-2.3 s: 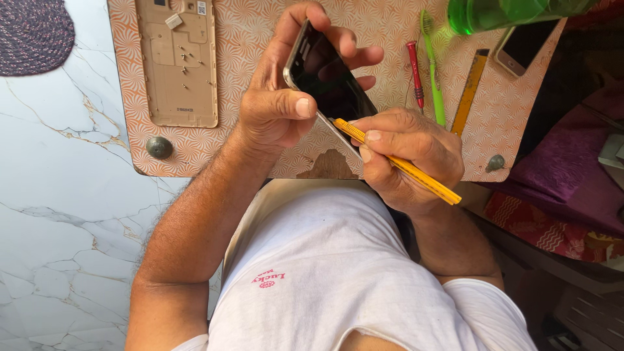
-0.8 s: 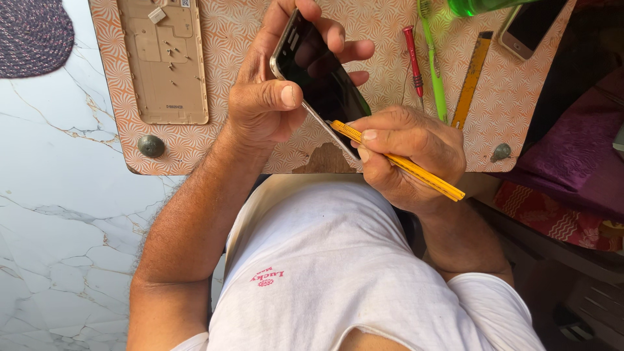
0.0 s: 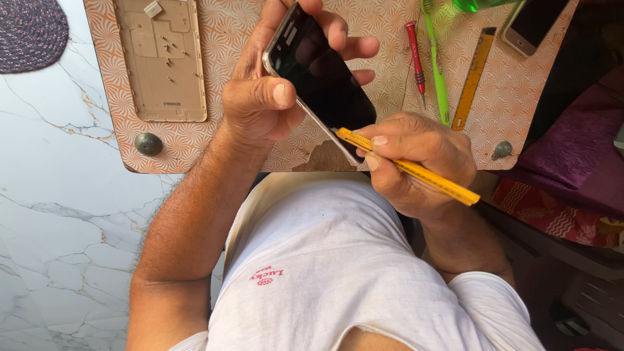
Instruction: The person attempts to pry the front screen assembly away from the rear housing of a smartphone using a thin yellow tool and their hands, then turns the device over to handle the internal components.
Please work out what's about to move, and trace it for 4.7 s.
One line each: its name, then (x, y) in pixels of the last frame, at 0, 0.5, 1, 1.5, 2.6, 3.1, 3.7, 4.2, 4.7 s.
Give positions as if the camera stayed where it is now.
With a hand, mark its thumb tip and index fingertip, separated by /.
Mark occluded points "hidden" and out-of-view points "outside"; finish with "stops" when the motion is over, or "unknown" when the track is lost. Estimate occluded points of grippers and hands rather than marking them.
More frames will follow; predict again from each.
black-screen smartphone with gold frame: (320, 80) (316, 85) (304, 81) (301, 80) (373, 85) (371, 82) stops
yellow utility knife: (406, 166) (409, 171) (396, 124) (405, 76) stops
left hand: (291, 95)/(310, 9) (277, 94)/(319, 10) (246, 78)/(288, 13) (252, 81)/(298, 5) (318, 71)/(344, 51) (323, 116)/(335, 79) (322, 112)/(334, 78) (328, 109)/(336, 80) (327, 103)/(340, 80)
right hand: (372, 149)/(385, 143) (374, 157)/(388, 148) (397, 114)/(390, 104) (305, 168)/(307, 132) (389, 112)/(391, 91) (381, 116)/(386, 94) (378, 114)/(386, 97) (382, 113)/(386, 92) (382, 110)/(387, 91)

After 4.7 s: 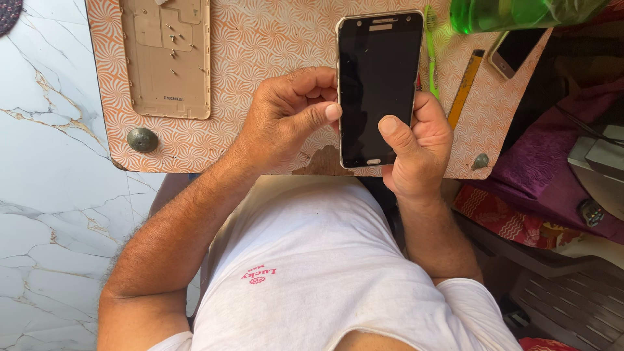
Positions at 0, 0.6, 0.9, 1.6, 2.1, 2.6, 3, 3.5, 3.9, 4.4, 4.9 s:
black-screen smartphone with gold frame: (378, 90) (383, 88) (385, 89) (378, 89) (373, 84) (372, 85) (367, 86) (363, 90) (374, 86) stops
left hand: (338, 109)/(350, 86) (337, 107)/(347, 85) (336, 107)/(347, 86) (334, 102)/(332, 65) (324, 92)/(316, 55) (321, 98)/(324, 60) (322, 104)/(318, 60) (323, 105)/(315, 56) (317, 101)/(315, 51) (325, 105)/(317, 52) (322, 105)/(318, 62)
right hand: (390, 121)/(393, 101) (391, 122)/(395, 106) (387, 122)/(395, 105) (374, 129)/(390, 119) (365, 126)/(384, 112) (376, 117)/(383, 99) (368, 122)/(380, 107) (367, 124)/(379, 109) (380, 118)/(388, 102) (379, 119)/(388, 99) (374, 122)/(383, 106)

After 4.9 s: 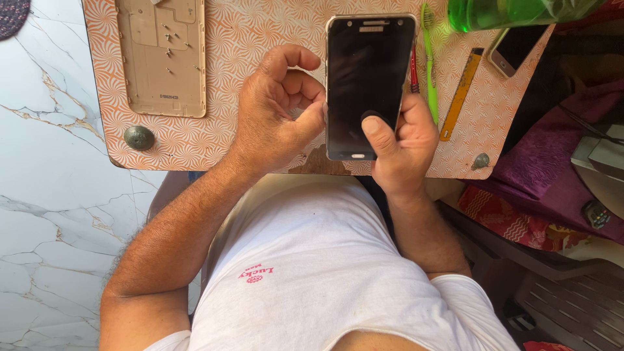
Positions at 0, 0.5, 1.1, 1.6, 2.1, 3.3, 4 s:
black-screen smartphone with gold frame: (368, 88) (357, 92) (358, 99) (356, 107) (351, 108) (365, 132) (360, 137)
left hand: (319, 105)/(314, 62) (313, 104)/(318, 55) (313, 109)/(330, 76) (321, 103)/(333, 81) (309, 101)/(324, 67) (311, 101)/(332, 82) (299, 109)/(318, 73)
right hand: (371, 121)/(380, 105) (371, 121)/(373, 99) (369, 127)/(372, 99) (373, 112)/(365, 87) (367, 114)/(364, 87) (386, 137)/(379, 103) (383, 145)/(376, 107)

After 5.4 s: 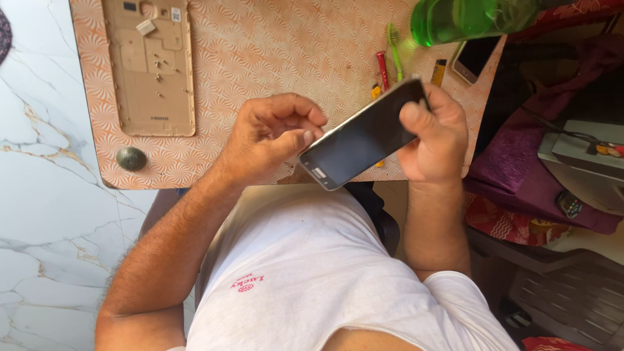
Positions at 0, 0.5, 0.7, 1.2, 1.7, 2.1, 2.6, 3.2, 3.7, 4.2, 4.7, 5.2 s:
black-screen smartphone with gold frame: (366, 135) (362, 121) (363, 120) (363, 118) (361, 116) (360, 114) (360, 113) (355, 111) (359, 106) (357, 99) (362, 116) (360, 118)
left hand: (307, 136)/(318, 121) (298, 139)/(318, 115) (301, 140)/(321, 112) (300, 140)/(318, 111) (297, 140)/(317, 113) (297, 139)/(316, 110) (296, 138)/(317, 108) (307, 134)/(322, 92) (295, 139)/(315, 93) (309, 131)/(318, 99) (305, 127)/(314, 105) (303, 126)/(314, 105)
right hand: (410, 112)/(405, 100) (400, 93)/(398, 82) (400, 91)/(401, 85) (402, 87)/(404, 76) (399, 81)/(403, 72) (401, 83)/(398, 77) (404, 81)/(402, 72) (401, 78)/(397, 66) (404, 74)/(394, 73) (401, 87)/(404, 65) (396, 129)/(415, 104) (393, 130)/(416, 102)

